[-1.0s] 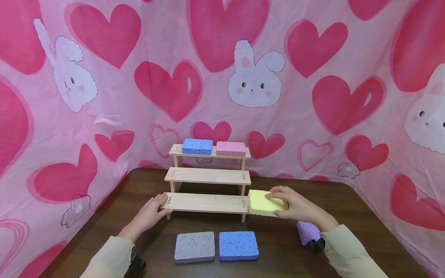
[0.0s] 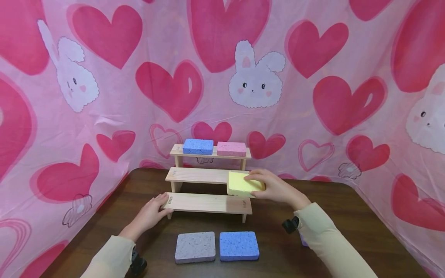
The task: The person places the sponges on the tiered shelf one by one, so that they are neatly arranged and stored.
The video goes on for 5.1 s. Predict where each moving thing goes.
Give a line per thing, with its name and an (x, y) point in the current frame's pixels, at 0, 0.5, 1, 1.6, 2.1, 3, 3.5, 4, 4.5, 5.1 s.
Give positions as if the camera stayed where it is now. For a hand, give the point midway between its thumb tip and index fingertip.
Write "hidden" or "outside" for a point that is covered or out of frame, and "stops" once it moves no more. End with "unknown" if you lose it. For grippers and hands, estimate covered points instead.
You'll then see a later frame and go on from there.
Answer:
yellow sponge: (245, 184) (229, 182) (216, 181) (206, 178) (200, 176) (197, 174) stops
right hand: (248, 189) (231, 186) (218, 185) (207, 181) (201, 179) (197, 177) (196, 175) (195, 175) (196, 174) (207, 174)

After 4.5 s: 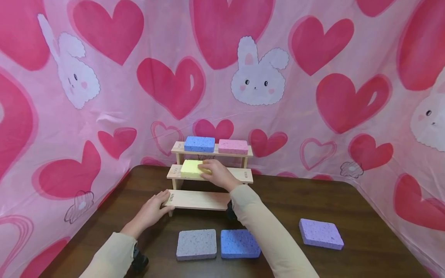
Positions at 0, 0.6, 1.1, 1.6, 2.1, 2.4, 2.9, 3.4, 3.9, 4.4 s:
right hand: (197, 172) (209, 171) (223, 173) (241, 180) (264, 187) (278, 189) (297, 199) (311, 210) (318, 222) (321, 233)

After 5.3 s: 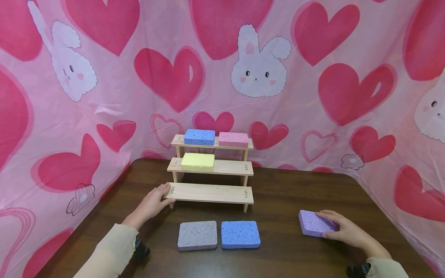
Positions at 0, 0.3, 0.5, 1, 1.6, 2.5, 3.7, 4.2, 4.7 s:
purple sponge: (320, 224) (319, 223) (317, 221) (308, 215) (295, 206) (272, 190) (246, 172) (239, 169) (234, 167)
right hand: (321, 226) (320, 225) (319, 224) (310, 218) (298, 208) (274, 191) (247, 173) (239, 170) (234, 168)

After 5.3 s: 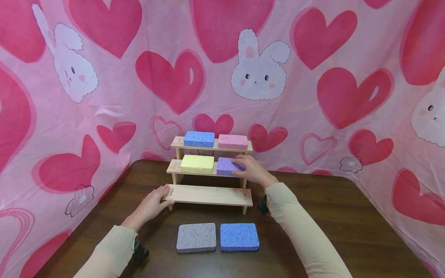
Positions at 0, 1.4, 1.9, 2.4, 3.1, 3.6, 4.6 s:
right hand: (231, 169) (232, 167) (238, 171) (241, 185) (241, 210) (241, 228) (243, 243)

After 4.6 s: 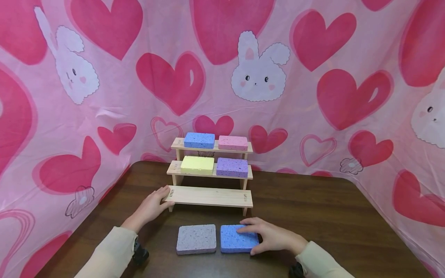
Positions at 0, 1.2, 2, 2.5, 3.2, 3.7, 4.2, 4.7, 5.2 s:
blue sponge: (240, 238) (243, 233) (238, 222) (230, 217) (215, 209) (205, 204) (199, 200) (196, 197) (194, 195)
right hand: (243, 245) (246, 239) (242, 228) (234, 223) (219, 215) (208, 210) (202, 205) (198, 202) (196, 199)

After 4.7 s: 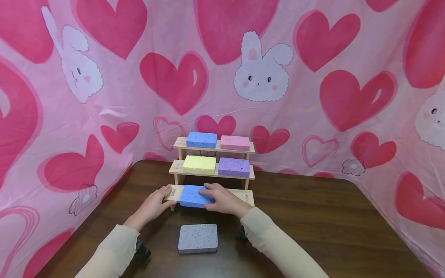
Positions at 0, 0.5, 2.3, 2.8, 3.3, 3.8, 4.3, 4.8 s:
right hand: (200, 201) (198, 198) (197, 196) (198, 196) (201, 199) (202, 214) (204, 228) (203, 241)

